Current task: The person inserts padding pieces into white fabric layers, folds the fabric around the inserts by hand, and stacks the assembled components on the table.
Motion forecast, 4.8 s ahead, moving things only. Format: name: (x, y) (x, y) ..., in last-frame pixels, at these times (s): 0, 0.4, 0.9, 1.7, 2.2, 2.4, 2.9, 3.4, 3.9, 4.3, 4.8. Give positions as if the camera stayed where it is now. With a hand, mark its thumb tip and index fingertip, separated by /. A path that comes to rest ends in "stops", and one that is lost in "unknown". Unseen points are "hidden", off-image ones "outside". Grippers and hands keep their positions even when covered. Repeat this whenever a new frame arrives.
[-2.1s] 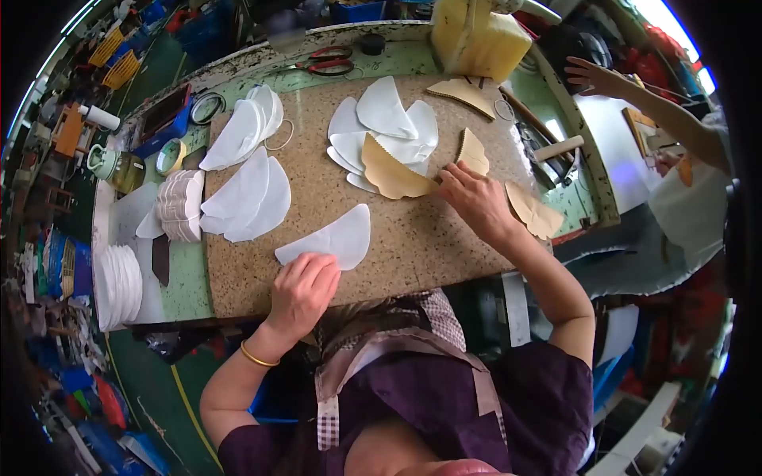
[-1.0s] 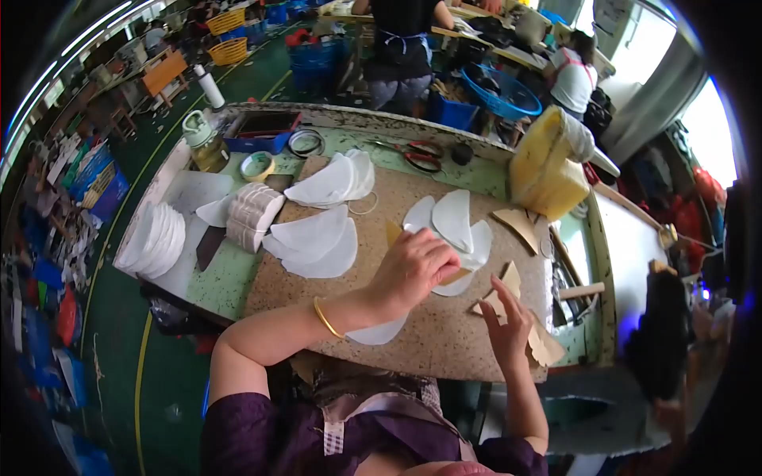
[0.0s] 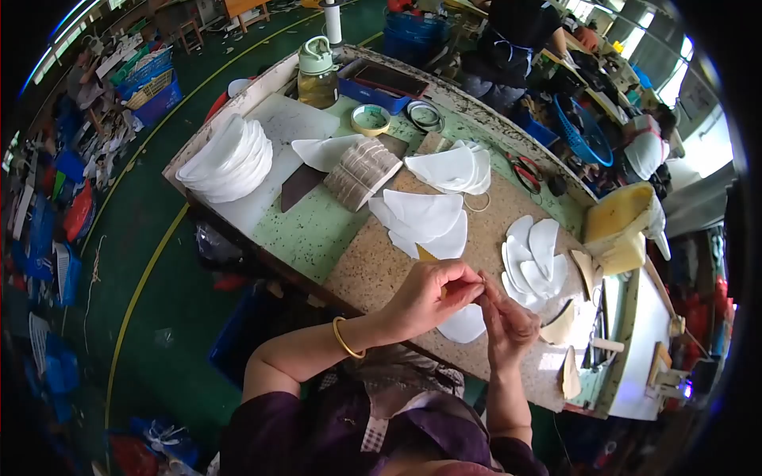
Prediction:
white half-moon fabric piece: (462, 324) (462, 324) (462, 324) (462, 324) (486, 296) (478, 278) (464, 296) (455, 295) stops
scalloped adhesive padding piece: (450, 269) (469, 278) (503, 304) (458, 320) (469, 302) (452, 283) hidden hidden hidden hidden hidden
scalloped adhesive padding piece: (585, 273) (585, 273) (585, 273) (585, 273) (585, 273) (585, 273) (610, 269) (565, 320) (565, 326) (554, 322) (544, 339)
scalloped adhesive padding piece: hidden hidden hidden hidden hidden hidden hidden hidden (566, 317) (556, 314) (544, 329)
left hand: (478, 291)/(474, 287) (473, 302)/(473, 298) (379, 338)/(374, 320) (449, 305)/(442, 300) (455, 313)/(437, 266) (477, 309)/(476, 284) (447, 318)/(462, 312) (443, 318)/(456, 312) (447, 321)/(458, 314) (490, 347)/(508, 323) (531, 354)/(536, 349)
right hand: (480, 300)/(483, 285) (495, 300)/(492, 288) (552, 298)/(541, 297) (487, 315)/(501, 298) (502, 309)/(518, 294) (509, 312)/(518, 287) (605, 270)/(602, 263) (553, 343)/(561, 327) (573, 331)/(563, 330) (555, 329)/(551, 335) (548, 346)/(538, 349)

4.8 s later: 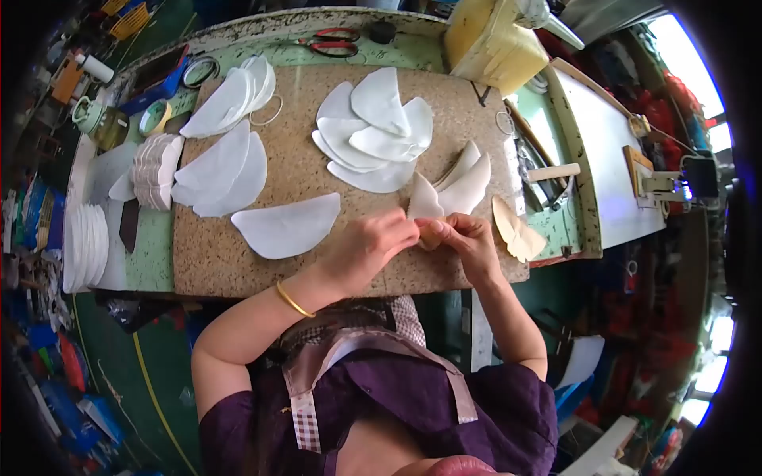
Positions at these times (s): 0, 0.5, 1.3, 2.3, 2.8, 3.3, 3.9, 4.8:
white half-moon fabric piece: (287, 226) (287, 226) (287, 226) (287, 226) (287, 226) (287, 226) (291, 225) (265, 204)
scalloped adhesive padding piece: (426, 214) (393, 200) (257, 211) (264, 232) (281, 233) (277, 227) (280, 234) (278, 238)
scalloped adhesive padding piece: (423, 200) (392, 214) stops
left hand: (411, 244)/(410, 236) (393, 229)/(399, 218) (296, 241)/(287, 230) (242, 226)/(234, 215) (258, 223)/(244, 224) (250, 230)/(227, 208) (213, 175)/(212, 173) (211, 184)/(212, 180)
right hand: (440, 220)/(432, 228) (416, 205)/(414, 196) (321, 232)/(320, 212) (296, 216)/(302, 194) (305, 224)/(310, 204) (319, 220)/(311, 178) (302, 296)/(279, 255) (292, 298)/(270, 259)

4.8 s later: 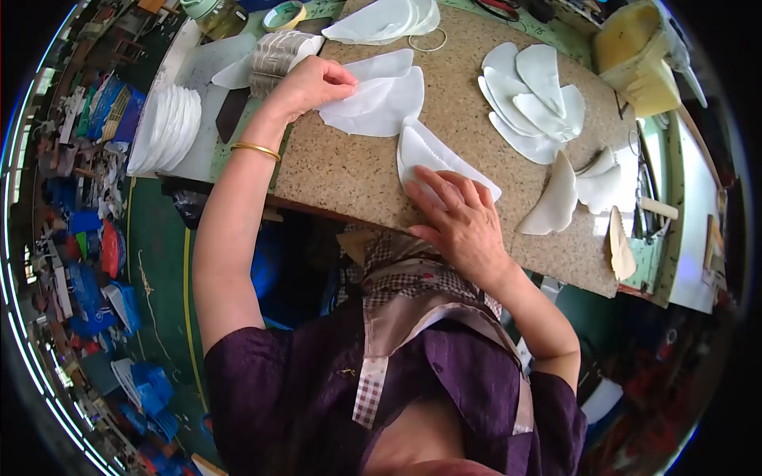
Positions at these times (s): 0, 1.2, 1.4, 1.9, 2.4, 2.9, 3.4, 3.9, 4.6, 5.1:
white half-moon fabric piece: (371, 79) (418, 161) (418, 161) (418, 161) (418, 161) (418, 161) (418, 161) (424, 141) (483, 168) (450, 156)
scalloped adhesive padding piece: (554, 199) (633, 200) (533, 160) (466, 127) (450, 214) (400, 191) (426, 167) (431, 155) hidden hidden
scalloped adhesive padding piece: hidden hidden hidden hidden hidden hidden hidden hidden (602, 179) (494, 158)
left hand: (355, 90)/(354, 87) (561, 246)/(569, 232) (557, 189)/(558, 183) (512, 182)/(510, 171) (375, 193)/(383, 197) (393, 192)/(361, 173) (393, 153)/(378, 151) (369, 171)/(321, 135) (453, 191)/(464, 159) (544, 208)/(547, 195)
right hand: (420, 235)/(414, 186) (651, 236)/(657, 222) (562, 200)/(563, 182) (513, 195)/(523, 178) (522, 179)/(509, 177) (523, 164)/(487, 145) (454, 168)/(479, 125) (461, 157)/(479, 125) (574, 193)/(582, 175) (563, 200)/(575, 182)

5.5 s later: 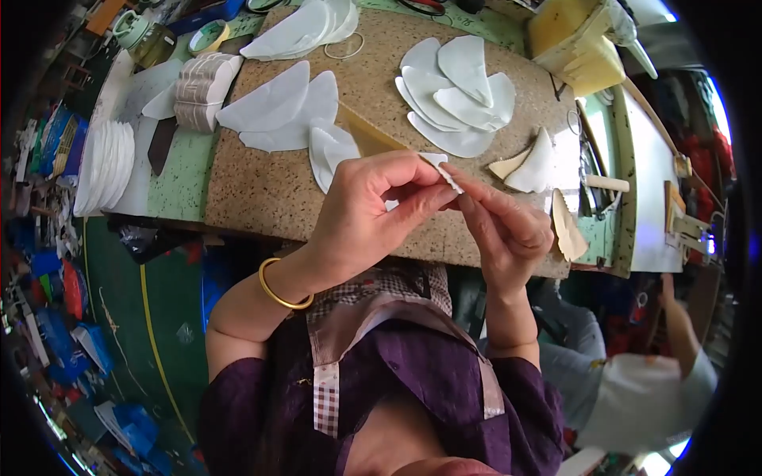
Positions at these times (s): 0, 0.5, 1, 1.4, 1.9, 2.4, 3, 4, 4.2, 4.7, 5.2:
white half-moon fabric piece: (326, 149) (326, 149) (326, 149) (326, 149) (326, 149) (326, 149) (326, 149) (326, 149) (326, 149) (333, 175) (367, 203)
white half-moon fabric piece: (345, 162) (345, 162) (345, 162) (345, 162) (345, 162) (345, 162) (345, 162) (345, 162) (383, 171) (343, 176) (369, 202)
scalloped adhesive padding piece: (393, 145) (569, 189) (529, 199) (505, 193) (437, 156) (438, 214) (396, 178) (378, 181) (383, 180) (343, 183) (370, 207)
scalloped adhesive padding piece: (435, 169) (532, 168) (523, 168) stops
left hand: (450, 200)/(436, 195) (520, 190)/(504, 185) (537, 188)/(540, 177) (521, 193)/(519, 190) (456, 191)/(456, 186) (277, 227)/(285, 225) (368, 158)/(355, 151) (349, 167)/(332, 128) (329, 192)/(317, 154) (299, 210)/(295, 189) (328, 194)/(339, 162)
right hand: (460, 197)/(459, 172) (601, 211)/(608, 202) (559, 200)/(572, 187) (520, 213)/(533, 185) (491, 198)/(475, 176) (503, 167)/(486, 165) (427, 168)/(433, 148) (402, 183)/(412, 134) (418, 186)/(423, 162) (373, 170)/(380, 161) (378, 191)/(376, 162)

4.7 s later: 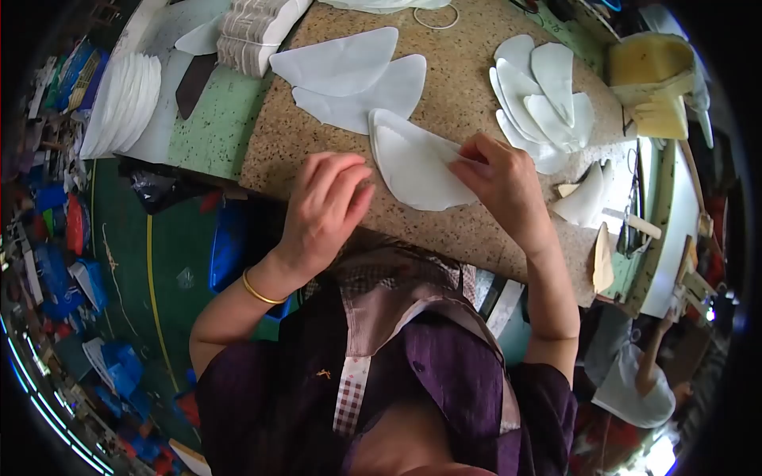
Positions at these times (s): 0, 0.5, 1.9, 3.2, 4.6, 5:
white half-moon fabric piece: (411, 161) (442, 201) hidden hidden hidden hidden
white half-moon fabric piece: (423, 164) (434, 205) hidden hidden hidden hidden
white half-moon fabric piece: (338, 62) (338, 62) (342, 63) (422, 163) stops
scalloped adhesive padding piece: (420, 171) (444, 205) hidden hidden hidden hidden
scalloped adhesive padding piece: (582, 199) (582, 199) (582, 199) (586, 197) (488, 171) (465, 194)
left hand: (363, 191)/(367, 169) (409, 185)/(435, 154) (273, 83)/(270, 63) (538, 246)/(552, 239) (364, 264)/(323, 240) (458, 196)/(446, 171)
right hand: (458, 166)/(467, 159) (454, 189)/(462, 158) outside (633, 224)/(645, 212) (552, 179)/(530, 171) (503, 188)/(501, 152)

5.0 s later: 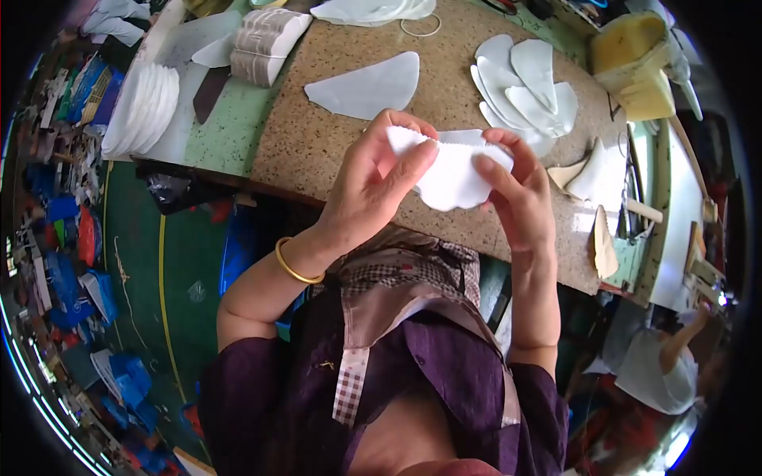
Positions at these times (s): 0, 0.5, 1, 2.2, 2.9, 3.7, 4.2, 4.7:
white half-moon fabric piece: (458, 139) (458, 139) (448, 120) (398, 185) stops
scalloped adhesive padding piece: (450, 170) (433, 166) (430, 143) hidden hidden hidden hidden hidden
scalloped adhesive padding piece: (588, 174) (588, 174) (588, 174) (483, 126) (404, 126) (451, 164) (447, 171) (444, 177)
left hand: (434, 158)/(423, 140) (397, 148)/(382, 143) (431, 193)/(390, 125) (545, 191)/(546, 176) (401, 168)/(398, 161) (438, 151)/(427, 119) (416, 151)/(400, 145) (375, 122)/(366, 98)
right hand: (480, 157)/(480, 132) (457, 154)/(473, 128) (491, 139)/(508, 119) (560, 185)/(560, 167) (471, 127)/(453, 131) (529, 149)/(491, 131) (488, 167)/(492, 151) (475, 165)/(500, 149)

